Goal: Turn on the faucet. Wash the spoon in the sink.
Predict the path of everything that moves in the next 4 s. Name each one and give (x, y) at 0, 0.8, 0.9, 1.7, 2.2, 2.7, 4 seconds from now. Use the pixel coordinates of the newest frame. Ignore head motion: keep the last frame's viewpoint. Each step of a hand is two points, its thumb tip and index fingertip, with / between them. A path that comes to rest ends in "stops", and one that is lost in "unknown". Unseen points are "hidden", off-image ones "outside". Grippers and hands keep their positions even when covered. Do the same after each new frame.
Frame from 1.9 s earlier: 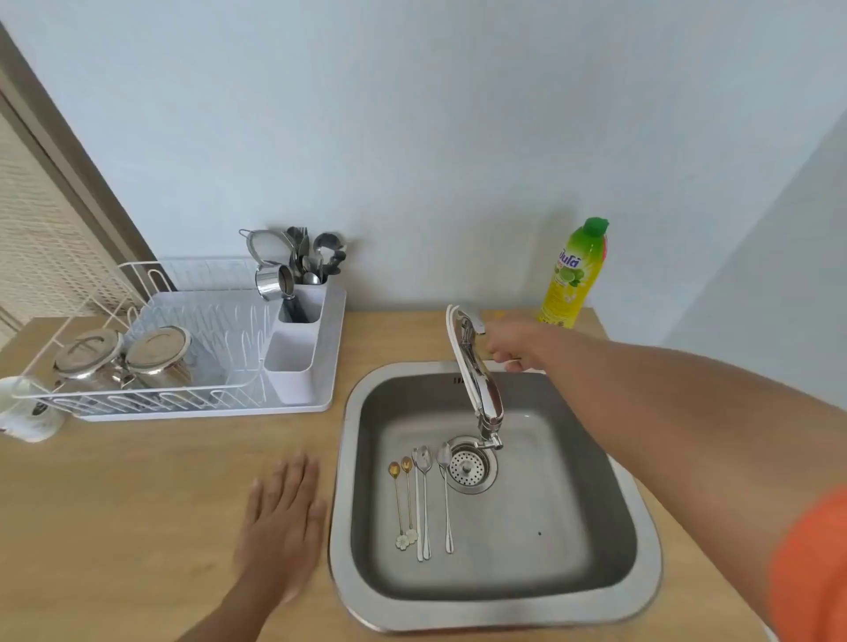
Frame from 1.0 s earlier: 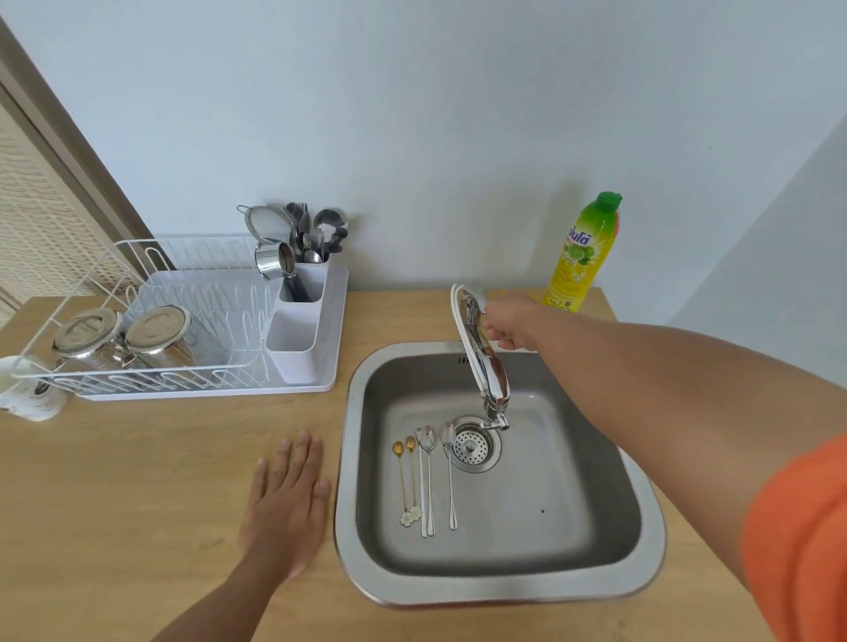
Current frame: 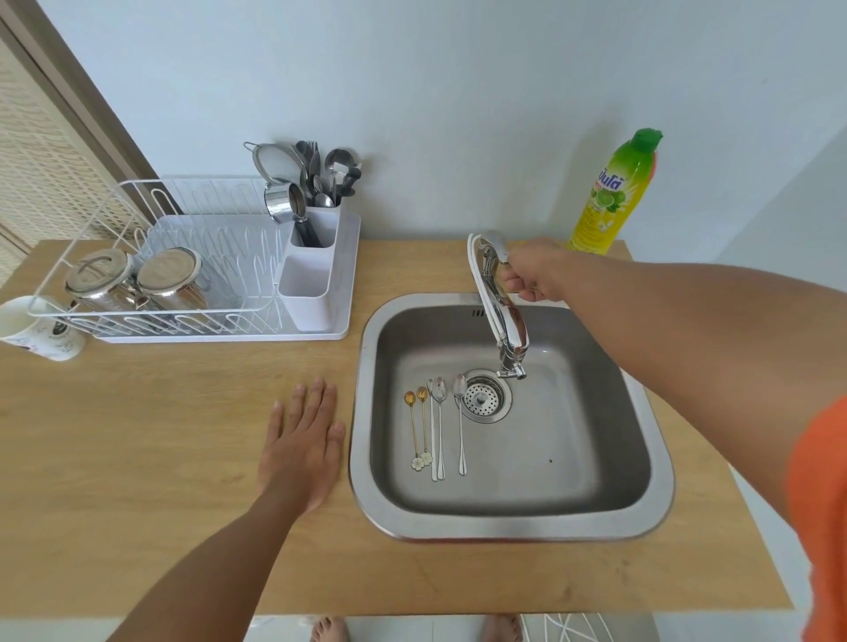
silver spoon with flared handle: (461, 426) (461, 426) (461, 426) (461, 426) (461, 426) (458, 424) (486, 420)
left hand: (335, 422)/(327, 383) (335, 421)/(327, 383) (334, 421)/(326, 382) (335, 421)/(326, 382) (334, 421)/(326, 382) (334, 420)/(327, 383) (445, 401)/(441, 392)
right hand: (520, 266)/(504, 262) (508, 253)/(505, 264) (509, 257)/(504, 264) (539, 296)/(528, 301) (504, 411)/(496, 412) (457, 428)/(466, 433) (484, 426)/(495, 426)

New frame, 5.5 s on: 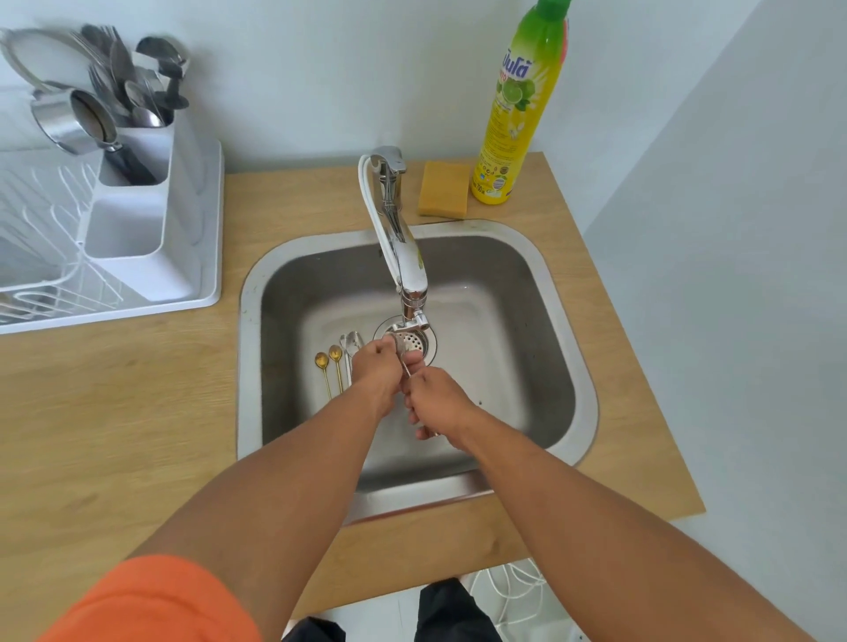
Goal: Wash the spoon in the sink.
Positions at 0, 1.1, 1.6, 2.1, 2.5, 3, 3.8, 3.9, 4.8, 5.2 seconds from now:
silver spoon with flared handle: (410, 377) (405, 356) (381, 374) (411, 386) (428, 384) (422, 385) (418, 384) (421, 386) (384, 364) (413, 371)
left hand: (385, 342)/(400, 347) (396, 362)/(426, 364) (381, 392)/(393, 397) (387, 329)/(397, 333) (402, 330)/(411, 332) (387, 336)/(409, 337) (408, 354)/(421, 354) (404, 340)/(413, 350) (360, 322)/(378, 327) (403, 334)/(424, 336)
right hand: (415, 386)/(399, 390) (393, 347)/(381, 348) (379, 356)/(366, 361) (406, 364)/(391, 367) (417, 359)/(407, 374) (417, 367)/(403, 376) (409, 361)/(403, 370) (409, 363)/(400, 370) (389, 380)/(377, 382) (420, 374)/(413, 391)

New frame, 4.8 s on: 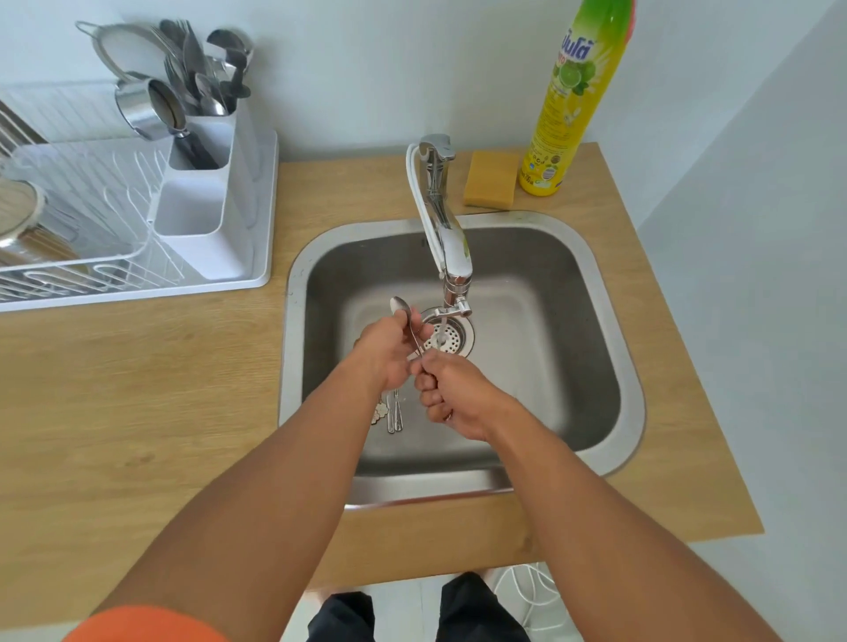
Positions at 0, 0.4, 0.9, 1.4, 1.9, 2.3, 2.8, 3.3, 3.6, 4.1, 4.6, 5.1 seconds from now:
silver spoon with flared handle: (421, 351) (448, 359) (452, 362) (445, 339) (446, 390) (472, 351) (488, 366) (486, 373) (484, 368) (484, 385) (504, 382) (508, 380)
long silver spoon: (397, 408) (397, 408) (397, 408) (397, 408) (397, 408) (397, 408) (397, 408) (444, 378) (473, 363) (464, 371) (480, 373) (483, 372)
left hand: (398, 309)/(416, 315) (441, 324)/(462, 327) (427, 305)/(453, 329) (451, 337)/(469, 344) (442, 366)/(453, 383) (456, 391)/(463, 410) (391, 357)/(380, 363) (441, 358)/(435, 369) (460, 339)/(461, 344) (429, 329)/(431, 330) (448, 331)/(438, 326) (424, 318)/(440, 333)
right hand: (425, 368)/(413, 369) (456, 364)/(448, 380) (463, 382)/(453, 387) (455, 356)/(436, 356) (445, 358)/(428, 364) (477, 324)/(464, 326) (489, 358)/(473, 349) (493, 361)/(477, 358) (486, 353)/(471, 359) (485, 359)/(477, 375) (504, 356)/(496, 373) (504, 353)/(497, 373)

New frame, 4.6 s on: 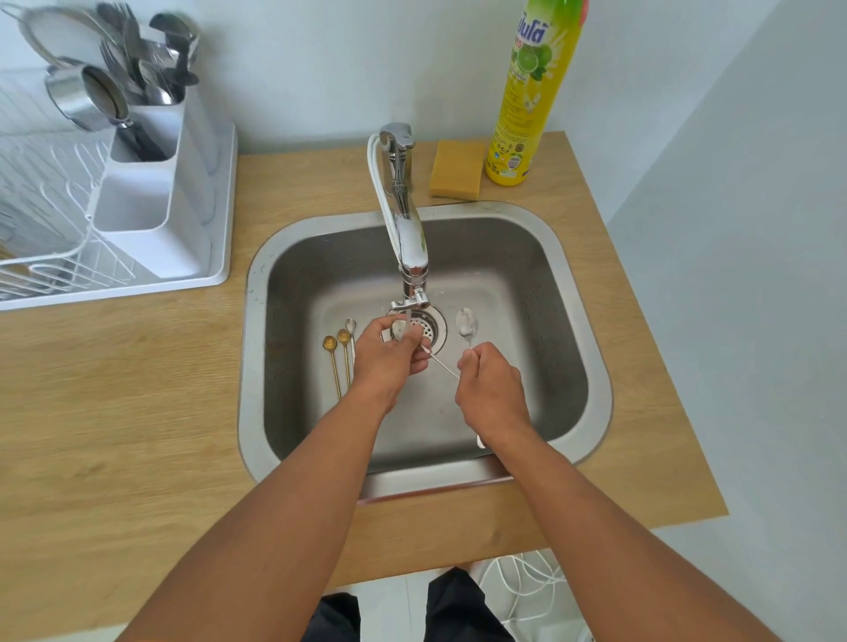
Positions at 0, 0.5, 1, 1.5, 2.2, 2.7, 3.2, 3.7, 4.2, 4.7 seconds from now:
silver spoon with flared handle: (474, 375) (477, 373) (477, 372) (476, 372) (477, 373) (488, 368) (476, 365) (477, 362) (476, 368) (459, 363)
long silver spoon: (445, 367) (450, 364) (439, 356) (437, 354) (440, 356) (437, 352) (431, 346) (437, 343) (436, 340) (434, 336)
left hand: (417, 325)/(406, 320) (392, 312)/(409, 328) (410, 322)/(411, 332) (399, 317)/(413, 332) (400, 314)/(417, 328) (401, 313)/(411, 311) (409, 318)/(421, 325) (380, 316)/(412, 325) (417, 317)/(416, 326) (420, 332)/(436, 330)
right hand: (472, 349)/(466, 367) (472, 345)/(466, 366) (471, 346)/(464, 366) (471, 344)/(466, 365) (482, 351)/(465, 365) (487, 350)/(472, 361) (476, 340)/(466, 360) (476, 337)/(467, 358) (473, 343)/(467, 364) (456, 337)/(443, 353)

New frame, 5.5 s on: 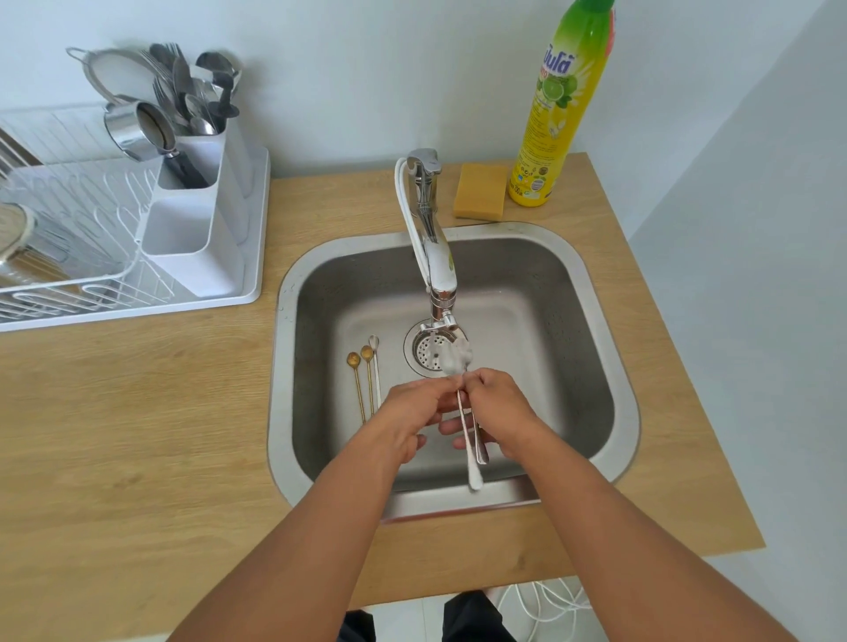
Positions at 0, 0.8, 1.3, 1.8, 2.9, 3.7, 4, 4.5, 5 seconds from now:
silver spoon with flared handle: (472, 404) (493, 399) (473, 387) (453, 390) (461, 387) (481, 366) (478, 368) (487, 359) (476, 369)
long silver spoon: (463, 417) (487, 396) (467, 384) (450, 386) (456, 377) (481, 361) (478, 364) (487, 355) (475, 365)
slim small-headed silver utensil: (377, 379) (377, 379) (377, 379) (377, 379) (377, 379) (388, 386) (401, 392) (469, 370) (465, 374)
left hand: (461, 377)/(460, 389) (486, 356)/(480, 364) (457, 340)/(458, 348) (425, 352)/(443, 360) (440, 336)/(452, 340) (380, 373)/(368, 376) (396, 370)/(386, 376) (444, 354)/(451, 355) (449, 348)/(452, 358)
right hand: (466, 378)/(452, 390) (487, 371)/(471, 393) (462, 376)/(450, 388) (447, 377)/(428, 387) (461, 382)/(451, 393) (481, 375)/(467, 375) (478, 377)/(462, 378) (487, 363)/(472, 373) (475, 372)/(467, 382)

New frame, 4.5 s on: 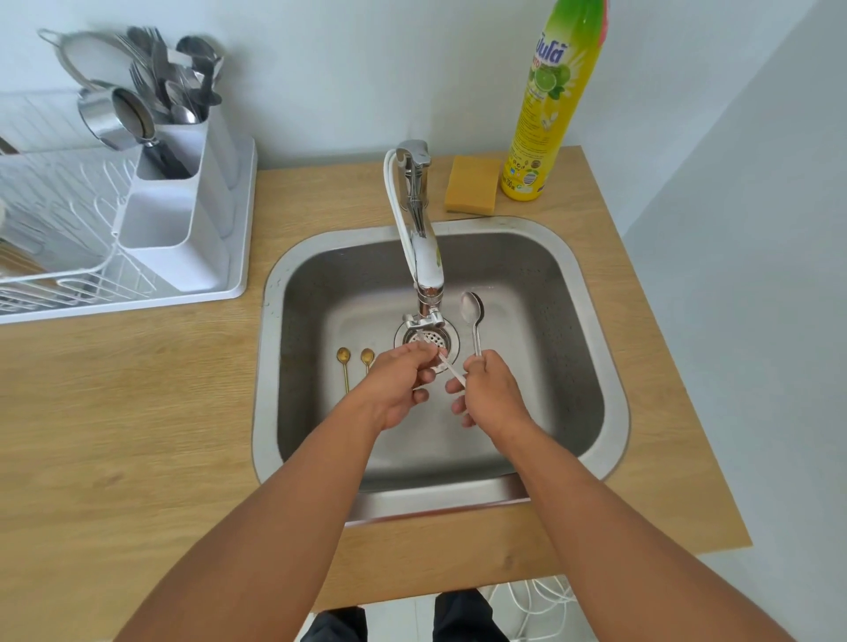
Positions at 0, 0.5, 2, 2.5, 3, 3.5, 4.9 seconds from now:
silver spoon with flared handle: (478, 356) (467, 366) (492, 374) (495, 375) (494, 375) (486, 368) (429, 357)
long silver spoon: (478, 352) (466, 362) (489, 370) (492, 371) (492, 371) (485, 365) (426, 353)
slim small-headed silver utensil: (453, 371) (448, 375) (466, 382) (466, 383) (464, 384) (460, 371) (431, 375)
left hand: (434, 350)/(442, 351) (440, 344)/(443, 354) (421, 342)/(427, 346) (432, 343)/(439, 353) (410, 335)/(438, 345) (414, 330)/(432, 330) (417, 340)/(443, 337)
right hand: (478, 360)/(463, 370) (465, 369)/(457, 379) (489, 370)/(491, 393) (495, 371)/(490, 392) (491, 374)/(488, 394) (483, 375)/(480, 389) (417, 342)/(393, 348)

